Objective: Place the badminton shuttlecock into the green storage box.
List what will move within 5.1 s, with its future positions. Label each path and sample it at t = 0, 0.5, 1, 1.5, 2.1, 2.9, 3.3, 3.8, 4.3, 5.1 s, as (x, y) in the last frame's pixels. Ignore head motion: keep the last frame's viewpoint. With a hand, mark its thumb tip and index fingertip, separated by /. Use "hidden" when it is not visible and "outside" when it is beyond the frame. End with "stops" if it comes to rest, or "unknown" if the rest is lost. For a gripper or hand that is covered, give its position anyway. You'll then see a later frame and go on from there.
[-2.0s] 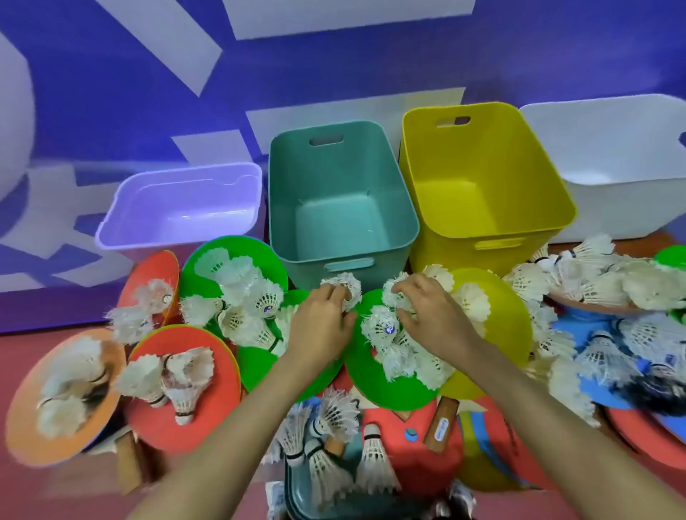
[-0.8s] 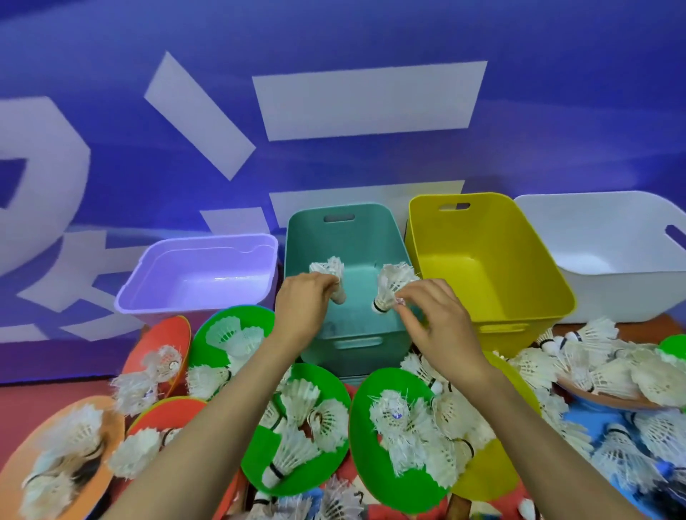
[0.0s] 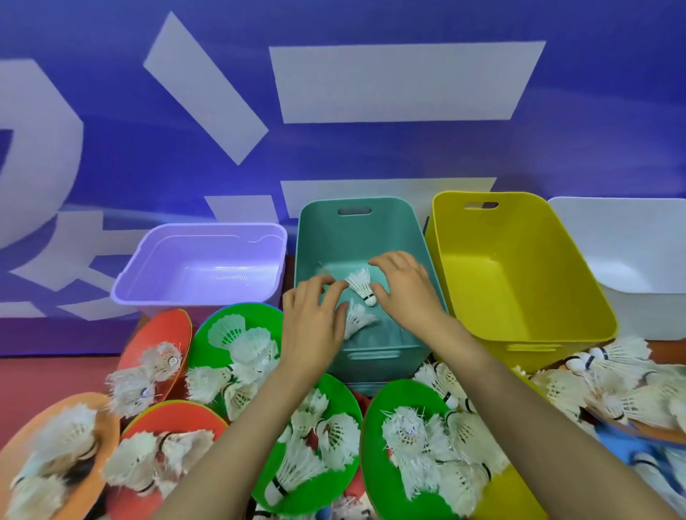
white shuttlecock: (405, 431) (405, 431) (415, 421) (416, 403) (396, 317) (343, 307) stops
white shuttlecock: (469, 437) (467, 432) (464, 428) (462, 408) (462, 319) (379, 294) (388, 299) stops
white shuttlecock: (338, 440) (338, 440) (338, 440) (338, 440) (338, 440) (338, 440) (338, 440) (338, 440) (341, 440) (357, 409)
frayed white shuttlecock: (418, 472) (418, 472) (418, 472) (418, 472) (418, 472) (418, 472) (418, 472) (418, 472) (406, 468) (415, 408)
left hand: (343, 301)/(342, 285) (399, 429)/(394, 414) (426, 459)/(408, 440) (417, 426)/(406, 423) (397, 343)/(392, 340) (331, 289)/(334, 280) (342, 296)/(344, 282) (343, 403)/(345, 383) (334, 437)/(324, 414) (334, 393)/(336, 392)
right hand: (373, 278)/(370, 255) (428, 415)/(419, 389) (451, 439)/(472, 416) (454, 455)/(460, 441) (482, 353)/(476, 343) (387, 283)/(383, 283) (382, 284)/(375, 264) (408, 410)/(400, 384) (418, 463)/(400, 431) (442, 398)/(432, 396)

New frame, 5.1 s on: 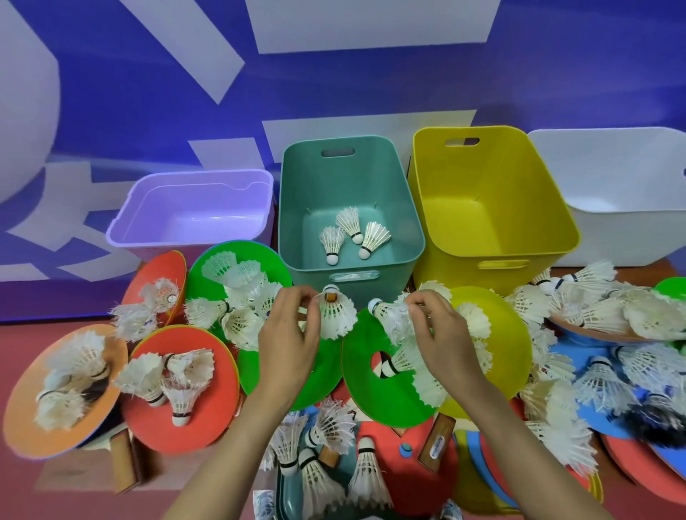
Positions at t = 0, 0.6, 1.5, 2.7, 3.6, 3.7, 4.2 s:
white shuttlecock: (336, 312) (329, 225) (328, 197) (334, 207) stops
frayed white shuttlecock: (392, 318) (380, 213) (358, 202) (370, 208) stops
white shuttlecock: (402, 360) (402, 360) (402, 360) (411, 351) (388, 283) (378, 256) (317, 205)
white shuttlecock: (430, 386) (430, 386) hidden (427, 383) (427, 303) (424, 276) (369, 232)
left hand: (315, 299)/(317, 299) (308, 202)/(309, 199) (326, 206)/(328, 196) (398, 357)/(411, 322) (391, 302)/(386, 299) (377, 276)/(375, 273) (324, 219)/(330, 216)
right hand: (414, 304)/(405, 304) (397, 192)/(391, 194) (367, 172)/(366, 158) (428, 359)/(433, 330) (446, 291)/(440, 284) (442, 262)/(438, 255) (383, 208)/(379, 212)

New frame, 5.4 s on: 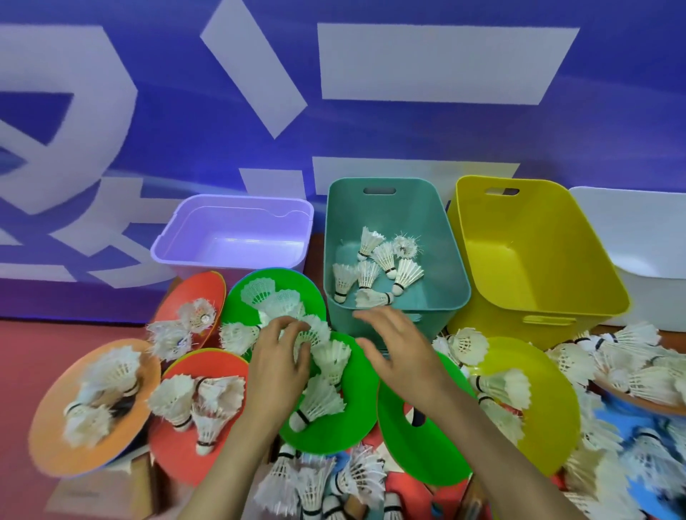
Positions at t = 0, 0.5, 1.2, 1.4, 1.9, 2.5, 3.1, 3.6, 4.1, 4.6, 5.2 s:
white shuttlecock: (317, 402) (331, 403) (336, 360) (343, 321) (371, 253) (376, 266) hidden hidden hidden hidden hidden
white shuttlecock: (331, 359) (334, 357) (365, 309) (389, 261) (409, 276) (397, 280) stops
white shuttlecock: (301, 374) (301, 374) (301, 374) (301, 374) (301, 374) (301, 374) (301, 374) (295, 374) (301, 362) (334, 287) (372, 263)
white shuttlecock: (313, 332) (313, 332) (313, 332) (313, 332) (313, 332) (313, 332) (313, 332) (313, 353) (327, 342) (383, 259) (411, 278)
left hand: (305, 342)/(306, 330) (330, 429)/(338, 395) (326, 370)/(325, 370) (334, 329)/(330, 331) (366, 240)/(367, 236) (369, 249)/(367, 234) (304, 310)/(303, 294) (287, 389)/(280, 364) (299, 365)/(293, 364) (328, 295)/(322, 294) (361, 253)/(360, 255)
right hand: (358, 336)/(352, 314) (345, 373)/(333, 354) (382, 332)/(378, 327) (403, 286)/(400, 279) (426, 266)/(418, 261) (403, 263)/(401, 252) (343, 294)/(337, 274) (318, 364)/(309, 334) (334, 374)/(333, 364) (397, 280)/(394, 272) (433, 266)/(421, 262)

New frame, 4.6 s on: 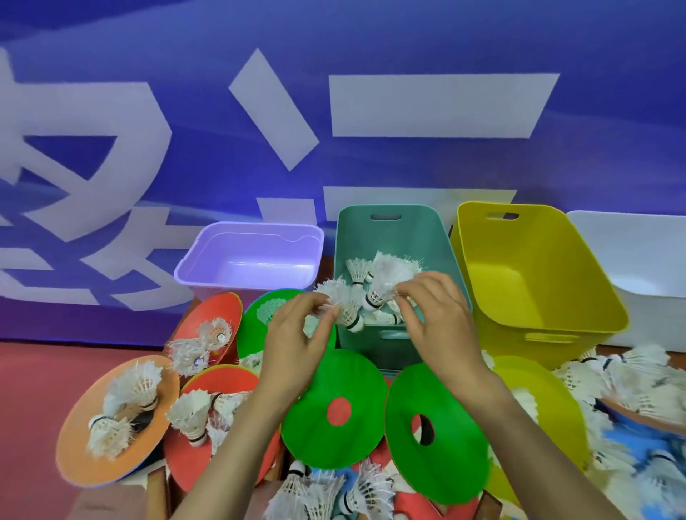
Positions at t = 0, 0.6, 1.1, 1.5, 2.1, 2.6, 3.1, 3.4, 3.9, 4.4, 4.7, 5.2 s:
white shuttlecock: (343, 301) (378, 284) hidden hidden hidden hidden hidden hidden hidden hidden hidden hidden
white shuttlecock: (388, 277) (416, 300) hidden hidden hidden hidden hidden hidden hidden hidden hidden hidden
translucent white shuttlecock: (271, 311) (271, 311) (271, 311) (271, 311) (271, 311) (276, 311) (279, 266) (351, 260) (378, 255) (369, 254) hidden hidden
translucent white shuttlecock: (301, 321) (301, 321) (301, 321) (301, 321) (301, 321) (315, 325) (338, 260) (413, 260) (429, 258) (425, 279) (424, 291) (424, 291)
left hand: (338, 309)/(332, 309) (369, 274)/(368, 275) (371, 291)/(375, 274) (321, 319)/(321, 302) (263, 357)/(264, 334) (272, 328)/(274, 328) (273, 283)/(275, 282) (348, 270)/(350, 272) (364, 255)/(369, 240) (358, 274)/(361, 264) (326, 300)/(325, 290) (280, 367)/(276, 348)
right hand: (401, 295)/(399, 289) (438, 286)/(426, 283) (420, 285)/(417, 275) (376, 300)/(370, 279) (298, 341)/(295, 302) (312, 333)/(308, 332) (328, 282)/(325, 280) (408, 264)/(406, 267) (436, 265)/(429, 267) (413, 267)/(412, 246) (375, 282)/(370, 265) (302, 342)/(293, 318)

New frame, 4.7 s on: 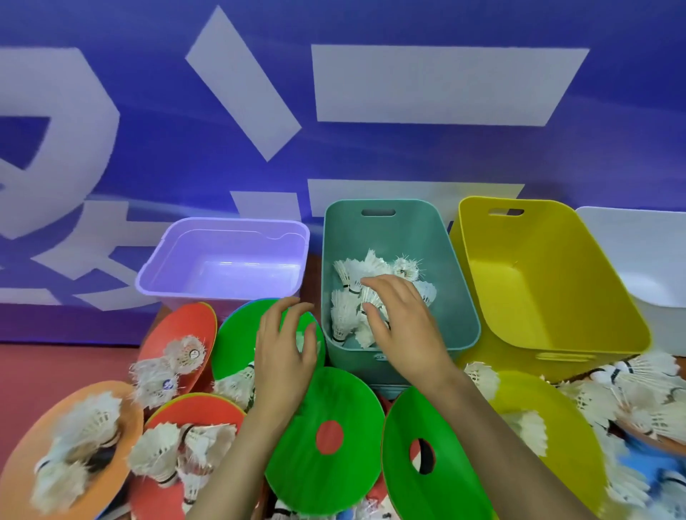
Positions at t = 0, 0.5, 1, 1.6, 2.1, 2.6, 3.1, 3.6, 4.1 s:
white shuttlecock: (276, 409) (276, 409) (279, 409) (293, 338) (373, 278) (377, 299) hidden hidden hidden
white shuttlecock: (281, 363) (281, 363) (282, 355) (318, 282) (419, 274) (416, 304) (414, 325) stops
left hand: (311, 322)/(310, 308) (260, 395)/(255, 371) (275, 394)/(268, 386) (278, 333)/(277, 334) (344, 297)/(357, 267) (365, 303)/(364, 300) (367, 301)/(366, 291) (248, 358)/(250, 338) (261, 391)/(249, 367)
right hand: (369, 302)/(363, 280) (284, 374)/(273, 344) (307, 372)/(292, 349) (343, 317)/(333, 291) (439, 293)/(429, 279) (432, 289)/(425, 272) (409, 297)/(405, 280) (278, 347)/(268, 319) (285, 360)/(273, 326)

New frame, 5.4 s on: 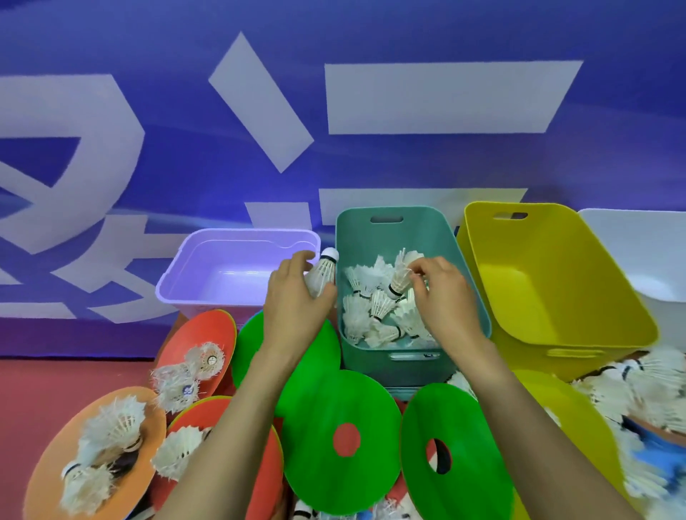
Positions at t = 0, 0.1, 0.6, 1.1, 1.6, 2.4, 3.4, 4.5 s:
white shuttlecock: (322, 271) (346, 265) (400, 277) hidden hidden hidden hidden hidden
white shuttlecock: (404, 273) (410, 286) (432, 295) hidden hidden hidden hidden hidden
white shuttlecock: (178, 452) (178, 452) (178, 452) (178, 452) (193, 433) (197, 407) (380, 256) (359, 273)
white shuttlecock: hidden hidden hidden (231, 445) (231, 445) (241, 417) (416, 281) (395, 306)
left hand: (329, 283)/(314, 255) (352, 275)/(340, 249) (400, 286)/(387, 265) (328, 330)/(328, 315) (207, 446)/(210, 424) (198, 429)/(208, 414) (374, 272)/(385, 268) (270, 384)/(271, 364)
right hand: (415, 271)/(410, 266) (420, 271)/(414, 258) (434, 285)/(427, 277) (366, 306)/(359, 286) (250, 423)/(241, 398) (254, 392)/(255, 391) (437, 268)/(444, 246) (291, 372)/(283, 353)

